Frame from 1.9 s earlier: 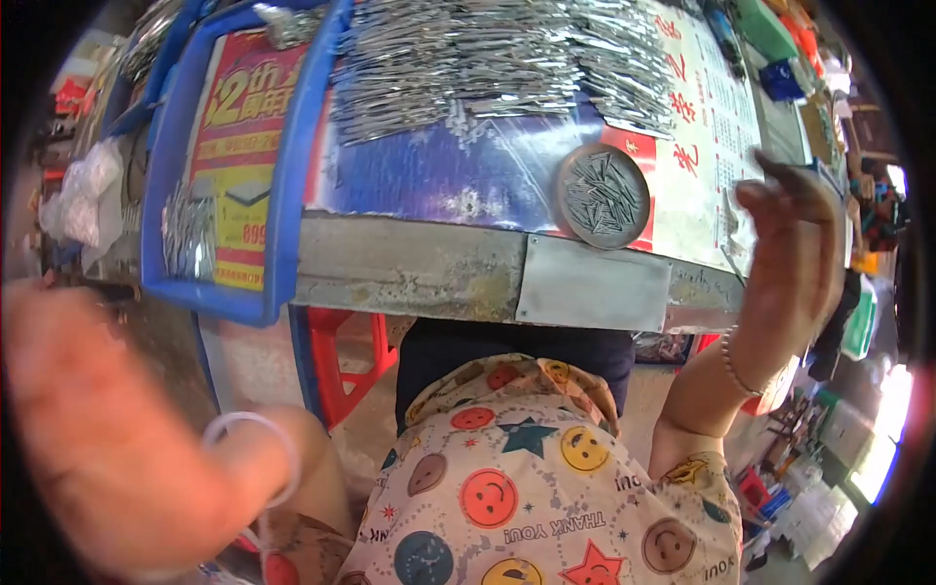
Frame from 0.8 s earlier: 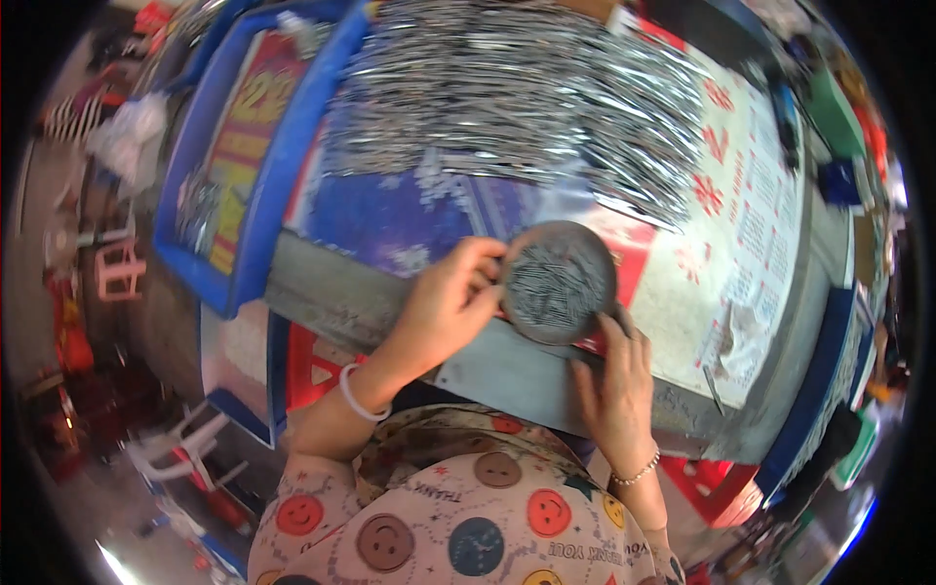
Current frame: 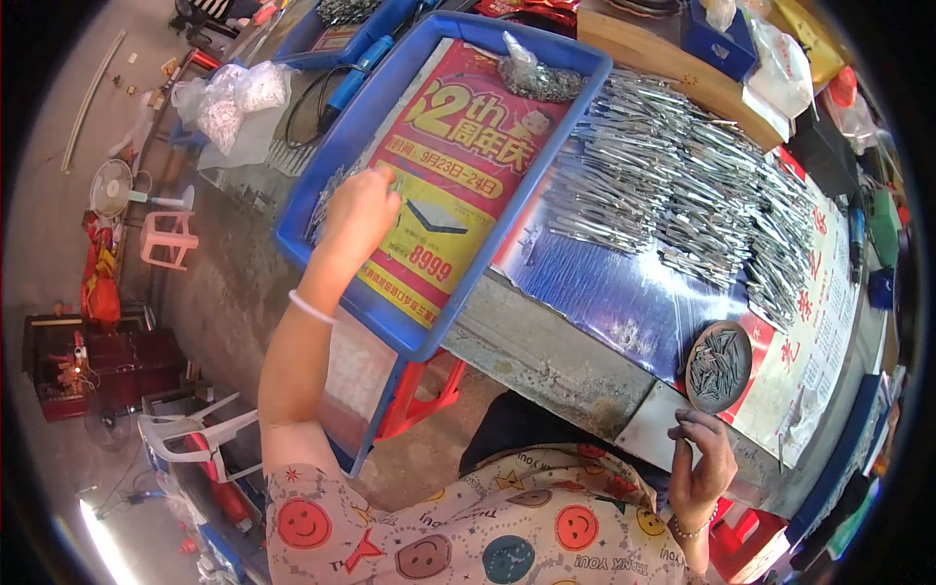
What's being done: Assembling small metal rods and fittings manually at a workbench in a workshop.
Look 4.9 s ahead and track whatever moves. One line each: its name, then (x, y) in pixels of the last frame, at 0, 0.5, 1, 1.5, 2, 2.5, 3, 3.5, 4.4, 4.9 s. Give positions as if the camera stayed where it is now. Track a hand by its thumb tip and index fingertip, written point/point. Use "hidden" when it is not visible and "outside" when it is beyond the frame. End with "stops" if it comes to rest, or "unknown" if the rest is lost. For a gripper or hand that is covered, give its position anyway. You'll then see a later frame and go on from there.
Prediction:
slim silver metal rod: hidden hidden (551, 414) (615, 450) (639, 467) (655, 480) (633, 494) (642, 499) (623, 504) (629, 495)
left hand: (388, 191)/(386, 178) (390, 200)/(396, 165) (543, 403)/(540, 326) (625, 447)/(633, 426) (688, 450)/(707, 423) (646, 488)/(660, 478) (624, 499)/(637, 489) (629, 504)/(641, 491) (605, 513)/(624, 502) (607, 496)/(627, 486)
right hand: (681, 439)/(687, 428) (666, 461)/(678, 449) (726, 393)/(738, 383) (685, 332)/(691, 319) (711, 323)/(715, 317) (699, 488)/(698, 479) (667, 506)/(675, 491) (664, 504)/(674, 492) (644, 513)/(654, 507) (646, 497)/(648, 496)

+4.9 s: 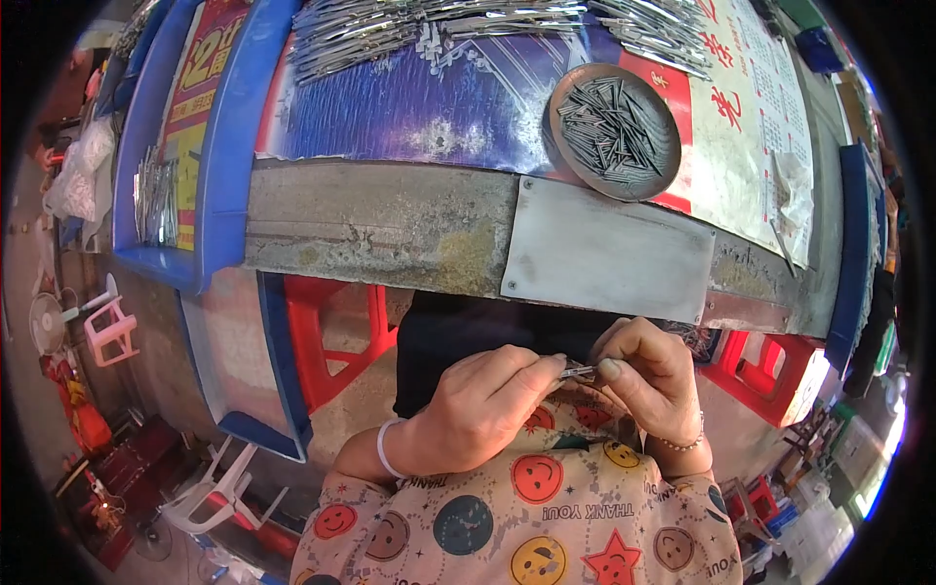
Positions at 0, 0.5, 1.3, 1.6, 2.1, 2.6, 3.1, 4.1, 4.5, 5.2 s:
slim silver metal rod: (573, 371) (569, 371) (549, 347) (543, 355) (542, 359) (533, 347) (543, 335) (542, 340) (554, 349) (583, 336)
left hand: (543, 384)/(558, 359) (532, 386)/(553, 358) (516, 357)/(531, 336) (514, 364)/(526, 344) (510, 367)/(525, 348) (509, 357)/(523, 338) (517, 349)/(525, 326) (515, 349)/(525, 328) (519, 359)/(537, 341) (547, 347)/(573, 329)
right hand: (602, 367)/(606, 364) (586, 369)/(596, 369) (652, 502)/(645, 470) (648, 485)/(643, 450) (650, 463)/(652, 425) (668, 474)/(678, 438) (579, 437)/(579, 388) (569, 344)/(572, 328) (578, 347)/(585, 343) (605, 329)/(607, 332)

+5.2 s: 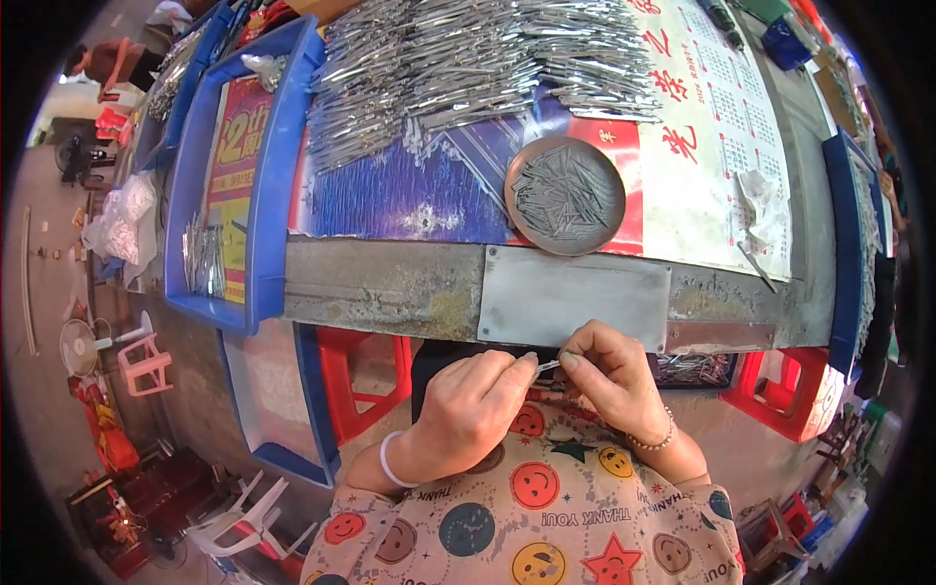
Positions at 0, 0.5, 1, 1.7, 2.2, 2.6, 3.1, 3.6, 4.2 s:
slim silver metal rod: (546, 367) (550, 222) (569, 15) outside hidden hidden hidden hidden hidden
left hand: (517, 378)/(531, 362) (541, 237)/(546, 210) (566, 16)/(564, 6) outside (636, 38)/(631, 28) (218, 242)/(217, 232) (216, 264)/(215, 265) (202, 255)/(204, 253) (172, 288)/(157, 268)
right hand: (566, 361)/(569, 364) (672, 319)/(675, 314) (643, 335)/(656, 327) (628, 345)/(645, 337) (658, 330)/(659, 327) (659, 309)/(662, 306) (671, 323)/(673, 321) (604, 217)/(594, 184) (597, 197)/(598, 187)

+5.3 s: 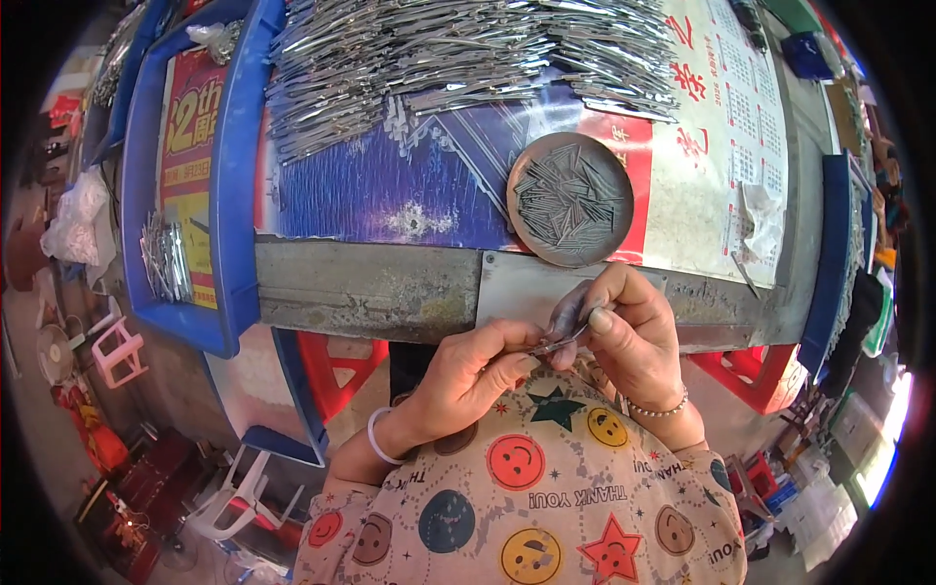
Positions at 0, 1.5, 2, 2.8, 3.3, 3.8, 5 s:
slim silver metal rod: (547, 348) (516, 348) (517, 347) (503, 345) hidden hidden hidden
left hand: (525, 359)/(539, 339) (494, 358)/(489, 345) (491, 356)/(500, 364) (480, 350)/(495, 360) (323, 184)/(324, 157) (168, 267)/(168, 270) (496, 328)/(513, 305)
right hand: (597, 315)/(590, 317) (548, 337)/(550, 338) (541, 320)/(543, 327) (526, 310)/(534, 322) (543, 331)/(542, 324) (505, 357)/(509, 347) (594, 237)/(590, 220)

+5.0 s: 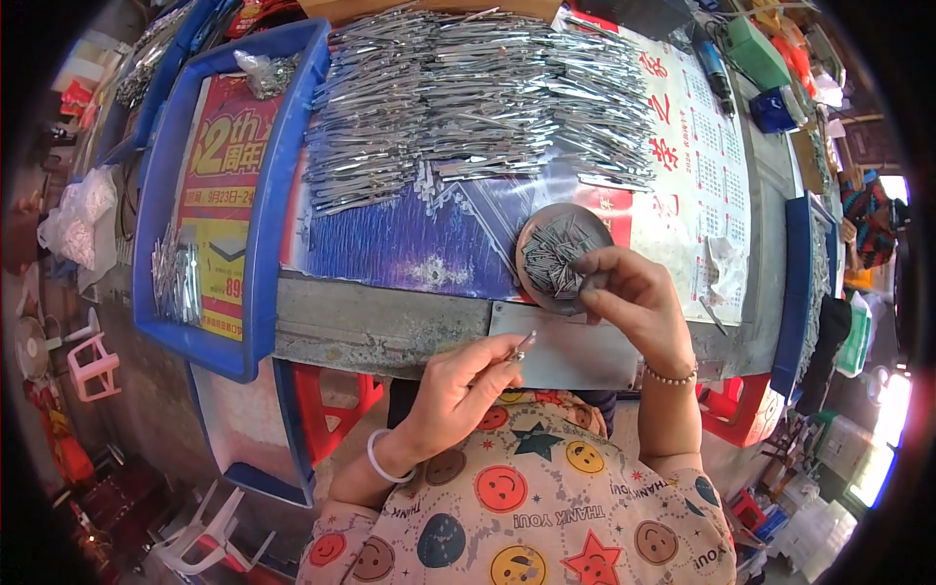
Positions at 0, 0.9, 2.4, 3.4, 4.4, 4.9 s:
slim silver metal rod: (521, 348) (479, 359) (542, 360) (541, 380) (535, 378) (533, 377)
left hand: (507, 365)/(520, 347) (471, 372)/(477, 351) (528, 376)/(536, 358) (525, 389)/(530, 377) (509, 401)/(521, 374) (507, 398)/(517, 373)
right hand: (588, 289)/(584, 275) (677, 393)/(678, 378) (583, 346)/(571, 336) (578, 373)/(585, 357) (551, 372)/(565, 375) (545, 369)/(560, 378)

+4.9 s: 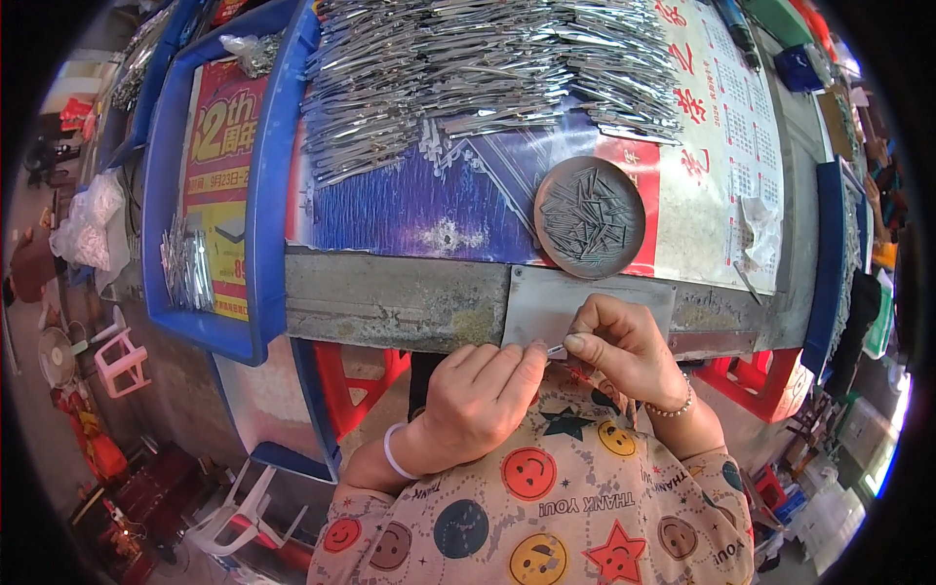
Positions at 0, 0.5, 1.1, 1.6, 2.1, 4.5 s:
slim silver metal rod: (554, 348) (551, 343) (549, 346) (544, 340) (429, 176) hidden
left hand: (526, 372)/(537, 344) (518, 370)/(532, 337) (516, 371)/(529, 341) (511, 367)/(523, 336) (420, 188)/(416, 178) (197, 278)/(192, 270)
right hand: (567, 340)/(584, 349) (567, 333)/(585, 344) (564, 335)/(574, 342) (560, 323)/(566, 335) (599, 332)/(599, 333) (502, 383)/(495, 369)

